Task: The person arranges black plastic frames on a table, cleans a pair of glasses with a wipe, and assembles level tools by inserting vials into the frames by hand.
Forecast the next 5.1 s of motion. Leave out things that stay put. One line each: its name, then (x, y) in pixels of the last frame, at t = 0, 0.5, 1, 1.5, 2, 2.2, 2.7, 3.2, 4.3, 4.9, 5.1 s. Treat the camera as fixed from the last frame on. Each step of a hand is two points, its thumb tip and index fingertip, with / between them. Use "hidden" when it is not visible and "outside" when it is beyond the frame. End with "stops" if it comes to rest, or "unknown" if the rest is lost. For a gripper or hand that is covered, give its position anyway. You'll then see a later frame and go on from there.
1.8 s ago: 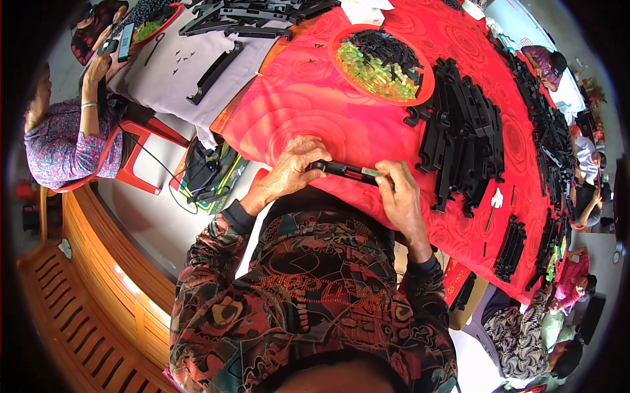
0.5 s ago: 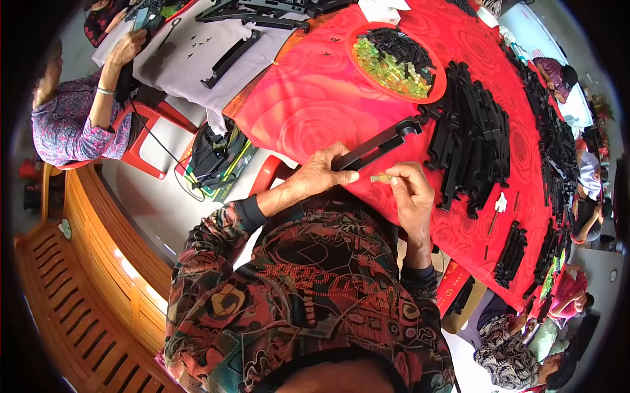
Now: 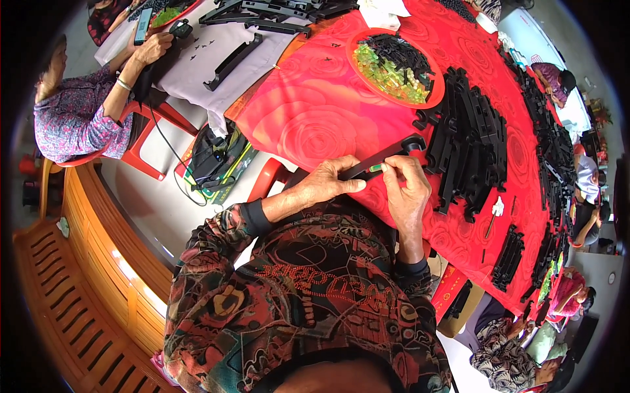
black plastic level frame: (376, 160) (366, 162) (358, 163) (355, 158) (356, 161) (361, 159) (356, 152) (367, 152) (363, 163) (367, 160) (367, 159)
yellow-green level vial: (376, 168) (365, 167) (358, 168) hidden hidden hidden hidden hidden (360, 165) stops
left hand: (365, 186)/(366, 174) (357, 184)/(358, 169) (348, 182)/(348, 169) (336, 178)/(335, 171) (338, 168)/(339, 161) (341, 164)/(344, 157) (331, 156)/(340, 145) (341, 160)/(351, 149) (333, 173)/(335, 145) (345, 174)/(368, 149) (347, 171)/(367, 146)
right hand: (387, 165)/(391, 160) (377, 167)/(379, 160) (365, 176)/(370, 160) (351, 181)/(359, 162) (356, 174)/(367, 163) (357, 171)/(367, 162) (351, 168)/(358, 161) (359, 165)/(365, 156) (369, 175)/(371, 169) (374, 172)/(375, 162) (373, 172)/(373, 161)

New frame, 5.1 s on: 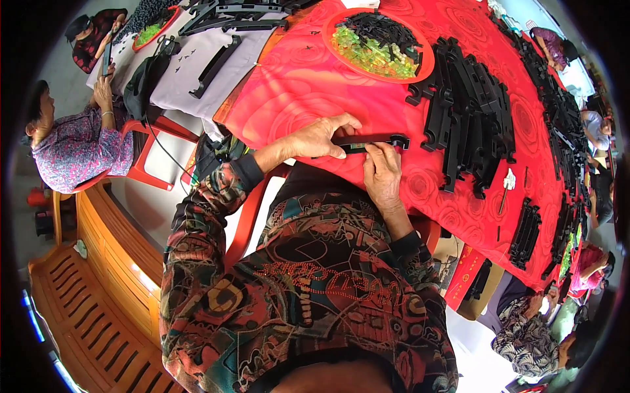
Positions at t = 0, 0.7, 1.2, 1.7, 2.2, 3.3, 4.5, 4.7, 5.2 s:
black plastic level frame: (361, 143) (363, 155) (365, 156) (365, 160) (365, 161) (364, 161) (365, 159) (362, 158) (355, 156)
yellow-green level vial: (358, 146) (360, 157) (361, 159) (362, 161) hidden (359, 162) (363, 160) (360, 160) (357, 158)
thin metal rod tool: (503, 201) (503, 201) (503, 201) (503, 201) (503, 201) hidden (509, 191) (405, 148) (371, 150)
left hand: (342, 158)/(360, 130) (336, 165)/(349, 155) (337, 163)/(349, 154) (336, 171)/(348, 161) (341, 170)/(351, 160) (335, 170)/(337, 149) (340, 167)/(341, 145) stops
right hand: (370, 156)/(368, 145) (366, 166)/(369, 157) (364, 170)/(365, 159) (387, 178)/(385, 167) (361, 174)/(363, 160) (481, 151)/(480, 145) (520, 196)/(519, 193) (407, 152)/(409, 140) (367, 152)/(372, 144)

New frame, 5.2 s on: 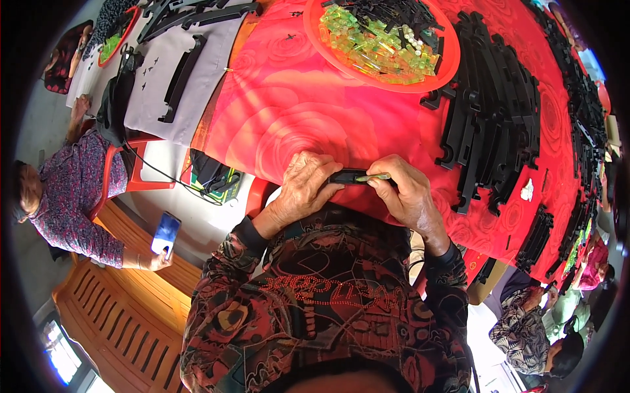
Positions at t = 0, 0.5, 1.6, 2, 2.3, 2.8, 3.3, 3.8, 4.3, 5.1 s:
black plastic level frame: (358, 177) (364, 178) (365, 178) (366, 179) (364, 179) (366, 178) (370, 178) (359, 159) (353, 166) (350, 161)
yellow-green level vial: (360, 179) hidden hidden (361, 179) (362, 180) (364, 180) (367, 180) (355, 162) (348, 168) (346, 164)
thin metal rod tool: (376, 177) (371, 187) (392, 188) (384, 187) (380, 191) (401, 182) (416, 189) (428, 145) (404, 125) (396, 121)
right hand: (372, 180)/(377, 172) (364, 188)/(372, 180) (384, 189)/(391, 181) (378, 189)/(385, 180) (371, 192)/(378, 185) (399, 177)/(403, 173) (416, 187)/(422, 181) (430, 127)/(445, 116) (398, 113)/(418, 102) (433, 53)/(439, 56)

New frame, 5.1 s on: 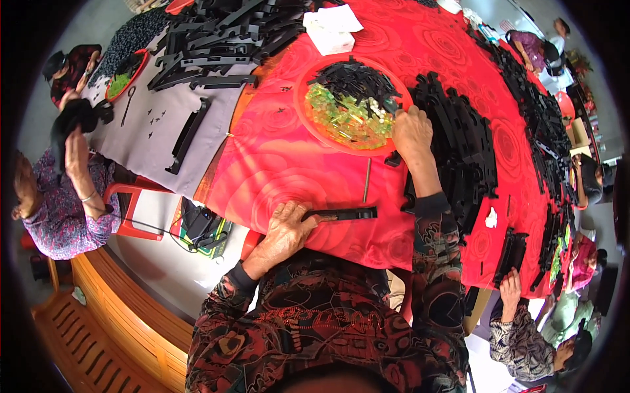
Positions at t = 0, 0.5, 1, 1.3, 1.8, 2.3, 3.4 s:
small black plastic insert: hidden hidden (343, 191) (353, 219) (357, 245) (353, 243) (356, 249)
left hand: (310, 228)/(315, 220) (306, 221)/(307, 216) (327, 216)/(324, 200) (342, 226)/(340, 224) (349, 251)/(344, 252) (346, 248)/(340, 249) (349, 253)/(344, 255)
right hand: (396, 118)/(402, 119) (377, 118)/(383, 110) (345, 198)/(348, 184) (361, 231)/(367, 223) (488, 265)/(500, 266) (497, 256)/(503, 255) (503, 264)/(512, 262)

